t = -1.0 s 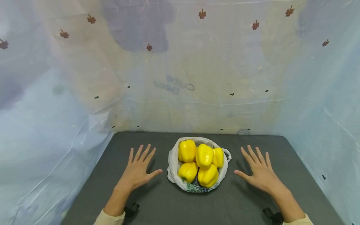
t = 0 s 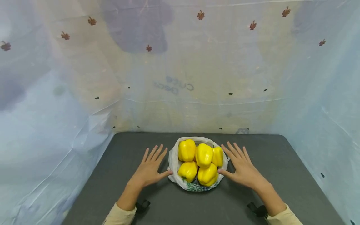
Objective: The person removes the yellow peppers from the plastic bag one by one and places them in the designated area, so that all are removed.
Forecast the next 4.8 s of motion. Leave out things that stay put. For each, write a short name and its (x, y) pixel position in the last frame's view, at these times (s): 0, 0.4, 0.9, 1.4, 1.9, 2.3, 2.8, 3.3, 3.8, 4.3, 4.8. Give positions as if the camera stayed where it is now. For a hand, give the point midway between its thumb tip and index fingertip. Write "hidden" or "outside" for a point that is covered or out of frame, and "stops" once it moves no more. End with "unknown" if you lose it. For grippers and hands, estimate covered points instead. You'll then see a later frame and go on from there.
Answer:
yellow bell pepper: (204, 155) (204, 155) (204, 155) (204, 155) (204, 155) (206, 153) (212, 152) (223, 151) (232, 148) (238, 147) (240, 149)
left hand: (167, 161) (172, 162) (174, 164) unknown
right hand: (218, 159) (211, 158) (206, 156) (204, 155) (204, 157) (206, 155) (213, 153) (224, 152) (233, 150) (239, 149) (241, 150)

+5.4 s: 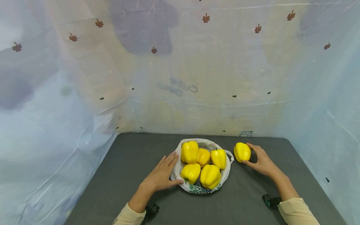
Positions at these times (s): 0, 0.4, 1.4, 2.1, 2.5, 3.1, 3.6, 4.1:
right hand: (243, 153) (244, 154) (228, 156) (222, 160) stops

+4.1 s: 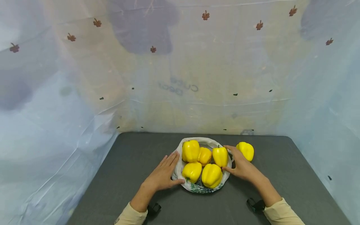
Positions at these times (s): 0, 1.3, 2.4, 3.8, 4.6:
yellow bell pepper: (220, 156) (233, 151) (245, 147) (262, 147) (262, 152)
right hand: (222, 158) (234, 153) (247, 148) (263, 148) (262, 152)

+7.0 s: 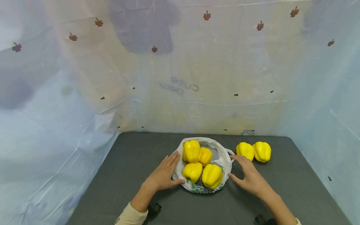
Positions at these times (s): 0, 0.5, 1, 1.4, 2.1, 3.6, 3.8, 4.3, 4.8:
yellow bell pepper: (212, 176) (212, 176) (212, 176) (212, 175) (212, 175) (224, 167) (229, 166) (240, 163) (249, 159)
right hand: (228, 167) (217, 171) (211, 175) (210, 175) (211, 174) (225, 169) (230, 167) (242, 164) (251, 161)

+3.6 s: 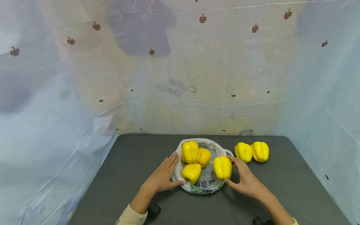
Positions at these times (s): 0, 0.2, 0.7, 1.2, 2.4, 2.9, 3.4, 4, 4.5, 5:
yellow bell pepper: (223, 167) (227, 166) (238, 162) (247, 159) (273, 153) (279, 150) (280, 152) (279, 154) stops
right hand: (223, 169) (228, 167) (240, 163) (249, 161) (274, 153) (281, 152) (283, 152) (281, 155) stops

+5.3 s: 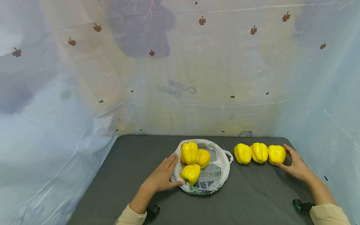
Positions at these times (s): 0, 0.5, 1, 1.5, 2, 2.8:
right hand: (279, 154) (274, 147) (262, 145) (246, 146) (233, 148) (214, 151)

